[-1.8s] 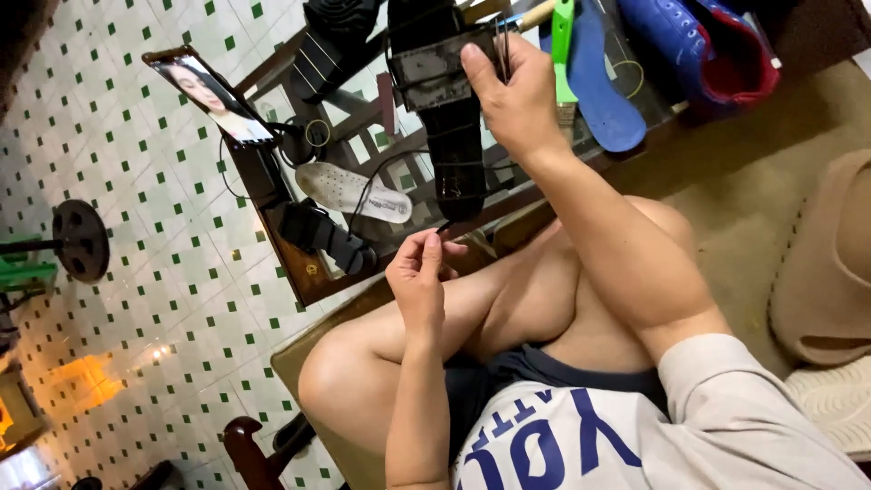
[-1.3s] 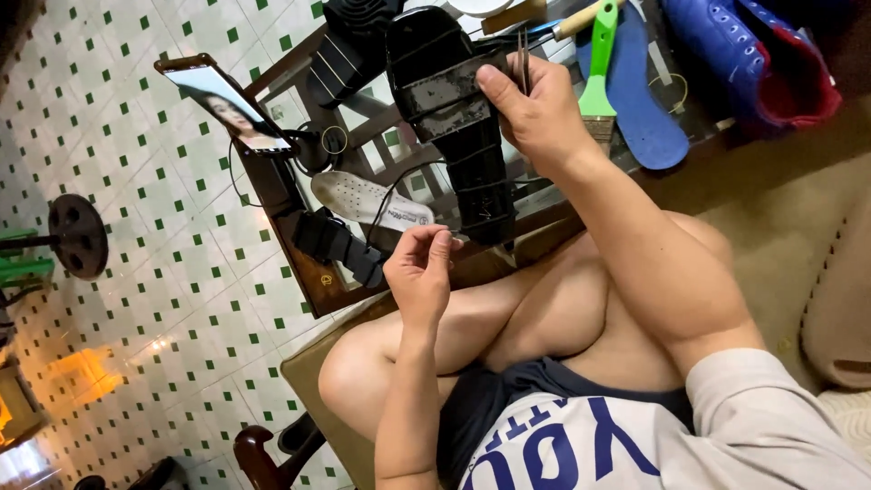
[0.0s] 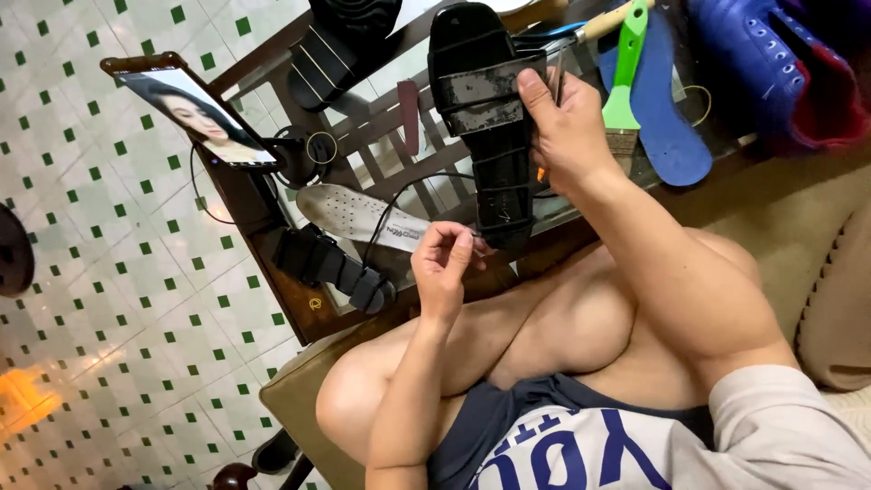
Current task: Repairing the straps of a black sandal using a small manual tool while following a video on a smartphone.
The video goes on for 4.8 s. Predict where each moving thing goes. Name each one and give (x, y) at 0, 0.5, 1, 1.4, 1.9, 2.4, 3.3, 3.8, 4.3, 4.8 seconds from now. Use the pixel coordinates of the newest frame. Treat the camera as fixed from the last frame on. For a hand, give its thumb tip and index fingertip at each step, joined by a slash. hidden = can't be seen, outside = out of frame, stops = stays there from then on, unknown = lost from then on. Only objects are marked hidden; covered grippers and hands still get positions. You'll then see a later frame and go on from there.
black slide sandal with worn gray strap, wrapped in cord: (490, 125) (470, 152) (419, 168) (411, 183) (405, 183) (411, 185) (392, 184) (398, 185) (401, 183) (394, 182)
metal tweezers: (557, 84) (529, 96) (510, 88) (508, 194) (499, 220) (494, 235) (470, 275) (495, 224) hidden hidden
left hand: (466, 237)/(467, 236) (444, 225)/(449, 201) (466, 234)/(455, 197) (435, 235)/(444, 203) (438, 240)/(437, 204) (440, 238)/(443, 210) (398, 237)/(426, 198) (397, 239)/(435, 198) (388, 227)/(444, 226) (388, 227)/(439, 224)
right hand: (528, 77)/(527, 101) (498, 101)/(495, 117) (501, 97)/(498, 96) (520, 209)/(493, 197) (534, 226)/(490, 211) (525, 236)/(475, 231) (498, 268)/(470, 259) (516, 216)/(491, 214) (506, 143)/(498, 142) (477, 151)/(470, 151)

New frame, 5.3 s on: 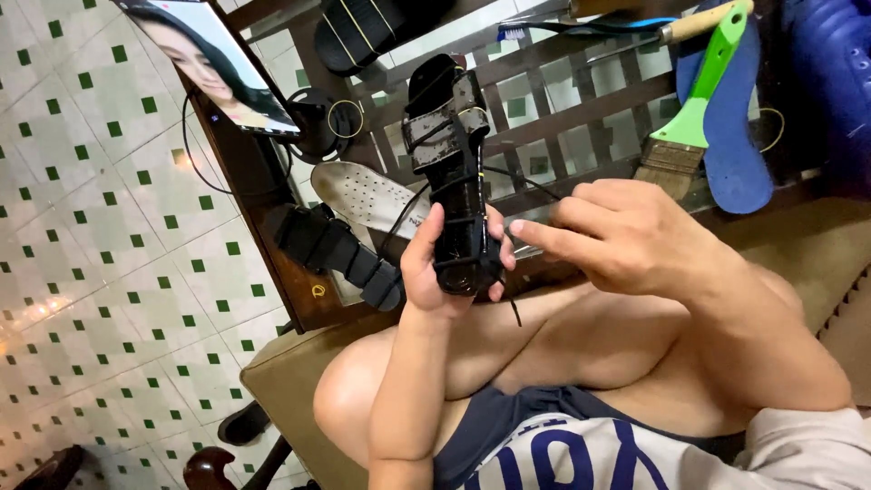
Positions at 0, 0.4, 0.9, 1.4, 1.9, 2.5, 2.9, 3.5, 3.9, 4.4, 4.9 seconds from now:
black slide sandal with worn gray strap, wrapped in cord: (453, 171) (461, 176) (462, 177) (452, 176) (437, 171) (434, 172) (437, 167) (426, 173) (409, 163) (391, 166) (383, 166)
metal tweezers: hidden (580, 249) (576, 253) (575, 257) (536, 279) (546, 281) (540, 310) (552, 282) hidden hidden hidden
left hand: (425, 201)/(488, 221) (436, 204)/(486, 195) (438, 204)/(490, 203) (446, 211)/(486, 203) (474, 265)/(477, 199) (496, 306)/(495, 213) (510, 300)/(494, 206) (493, 293)/(481, 203) (490, 280)/(454, 188) (473, 287)/(437, 194) (469, 289)/(433, 195)
right hand: (545, 245)/(518, 225) (549, 242)/(505, 235) (537, 251)/(510, 244) (540, 248)/(519, 247) (547, 264)/(538, 259) (563, 282)/(546, 261) (542, 284)/(520, 280) (574, 299)/(541, 252) (577, 115)/(552, 118) (498, 146)/(486, 142) (509, 157)/(493, 167)

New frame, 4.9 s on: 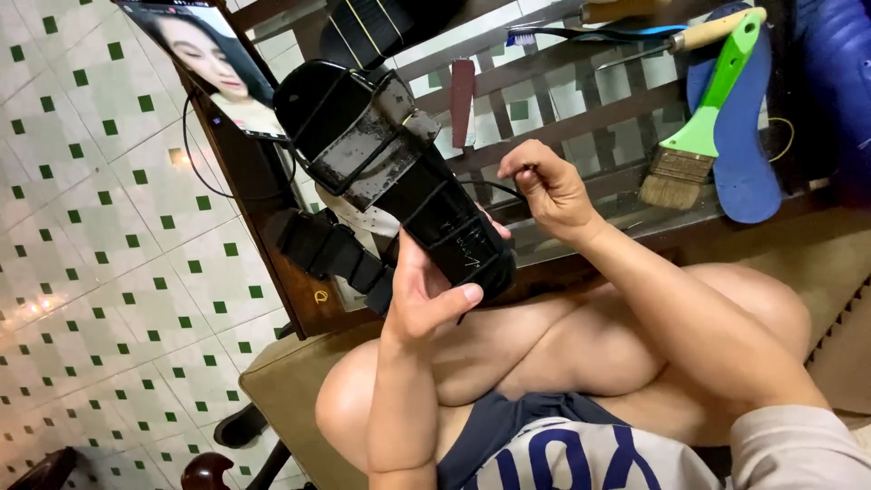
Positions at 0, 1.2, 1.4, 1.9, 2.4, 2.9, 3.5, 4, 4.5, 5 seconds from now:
black slide sandal with worn gray strap, wrapped in cord: (396, 174) (419, 174) (420, 171) (419, 176) (418, 172) (416, 167) (404, 169) (406, 173) (420, 169) (426, 171)
metal tweezers: hidden (556, 264) (555, 264) (544, 283) (543, 281) (545, 276) (536, 268) (537, 290) (544, 297) (540, 287)
left hand: (482, 299)/(446, 203) (484, 285)/(467, 200) (486, 286)/(468, 201) (488, 295)/(468, 204) (501, 294)/(467, 205) (495, 268)/(465, 207) (498, 264)/(465, 207) (449, 251)/(451, 195) (460, 255)/(453, 190) (484, 280)/(468, 203)
right hand: (519, 165)/(503, 174) (591, 257)/(520, 232) (587, 262)/(526, 232) (562, 283)/(555, 274) (561, 275)/(582, 285) (549, 281)/(570, 277) (548, 269)/(570, 276) (551, 288)/(580, 294) (557, 296)/(594, 291) (552, 288)/(585, 288)

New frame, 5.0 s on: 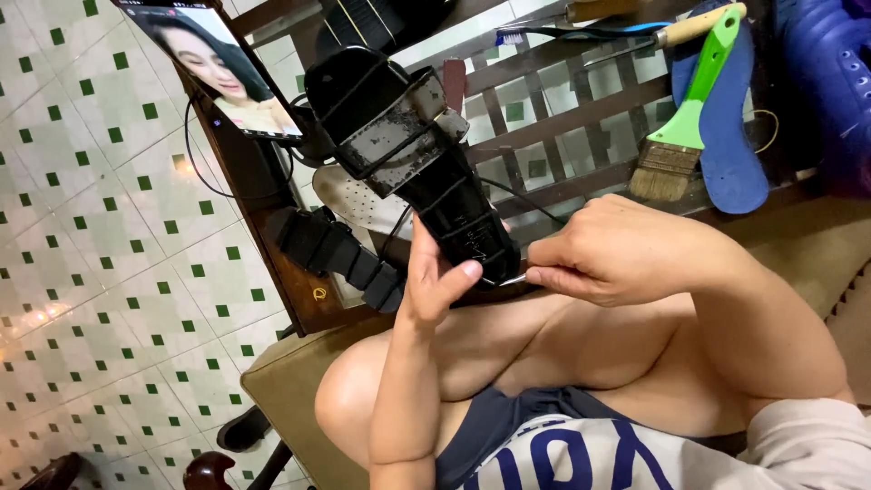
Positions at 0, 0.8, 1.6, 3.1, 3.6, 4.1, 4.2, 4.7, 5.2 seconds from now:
black slide sandal with worn gray strap, wrapped in cord: (415, 163) (408, 161) (409, 154) (404, 149) (398, 159) (415, 147) (415, 146) (426, 133) (416, 157)
metal tweezers: (528, 276) (537, 264) (514, 243) (548, 238) (542, 250) (540, 249) (538, 252) (539, 243) (534, 257)
left hand: (473, 271)/(457, 195) (471, 271)/(455, 193) (477, 255)/(454, 185) (478, 259)/(470, 252) (489, 259)/(483, 262) (491, 266)/(483, 264) (489, 267)/(481, 265) (504, 264)/(500, 265) (469, 237)/(449, 191)
right hand: (540, 278)/(572, 277) (537, 266)/(526, 246) (513, 245)/(514, 239) (530, 238)/(528, 242) (528, 251)/(528, 254) (531, 259)/(532, 246) (529, 258)/(529, 247) (519, 246)/(516, 242) (503, 262)/(506, 256)

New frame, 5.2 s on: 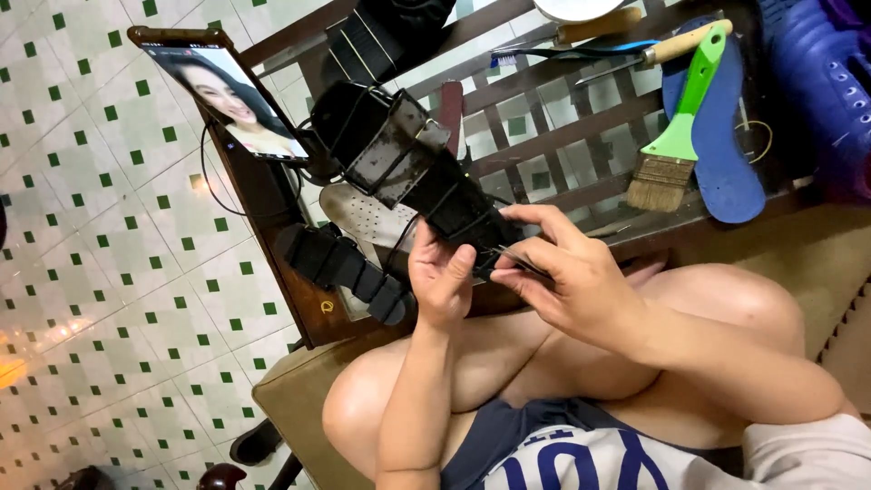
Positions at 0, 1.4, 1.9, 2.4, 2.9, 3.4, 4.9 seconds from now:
black slide sandal with worn gray strap, wrapped in cord: (415, 171) (449, 181) (452, 178) (444, 181) stops
metal tweezers: (528, 265) (575, 244) (543, 289) (538, 285) (537, 280) (550, 291) (552, 286)
left hand: (468, 247)/(448, 203) (469, 252)/(508, 220) (451, 241)/(512, 218) (468, 249)/(509, 223) (465, 242)/(514, 224) (449, 234)/(509, 223) (454, 241)/(508, 226)
right hand: (498, 271)/(501, 265) (593, 259)/(573, 232) (608, 302)/(553, 254) (594, 299)/(548, 253) (580, 289)/(562, 272) (569, 297)/(560, 259) (597, 296)/(575, 275)

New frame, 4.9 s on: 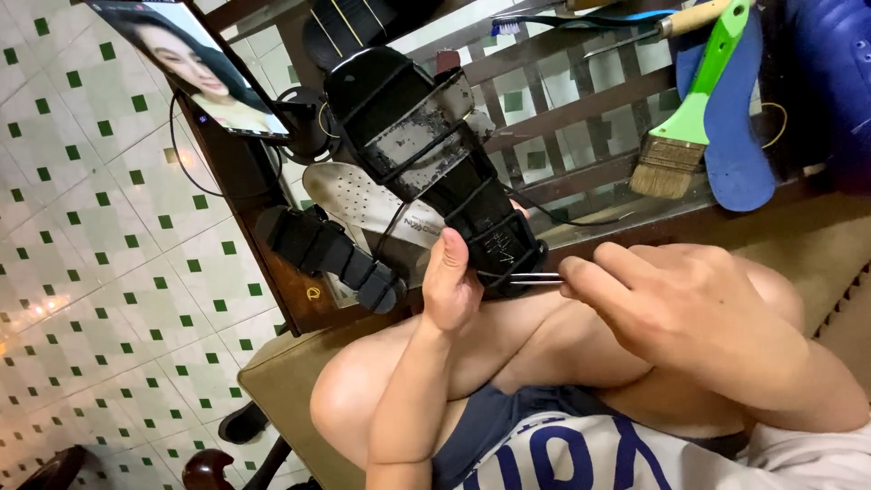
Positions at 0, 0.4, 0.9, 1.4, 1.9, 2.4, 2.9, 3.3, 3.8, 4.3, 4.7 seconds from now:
black slide sandal with worn gray strap, wrapped in cord: (438, 166) (436, 165) (445, 168) (438, 164) (432, 167) (448, 166) (437, 168) (440, 172) (432, 170) (442, 158) (461, 162)
metal tweezers: (553, 279) (531, 275) (518, 281) (526, 280) (523, 275) (522, 273) (537, 266) (551, 268) (550, 268) (554, 192) (554, 180)
left hand: (447, 229)/(505, 213) (456, 234)/(504, 207) (447, 225)/(515, 218) (450, 228)/(510, 217) (453, 231)/(514, 213) (455, 229)/(511, 216) (443, 234)/(503, 206) (432, 232)/(502, 211) (435, 238)/(502, 209) (382, 210)/(491, 192) (394, 213)/(508, 203)
right hand: (601, 290)/(579, 268) (581, 292)/(556, 257) (554, 296)/(534, 270) (563, 283)/(544, 263) (569, 287)/(536, 251) (558, 277)/(539, 263) (558, 262)/(557, 250) (573, 269)/(566, 256) (576, 269)/(568, 259) (573, 190)/(562, 208) (538, 203)/(522, 193)

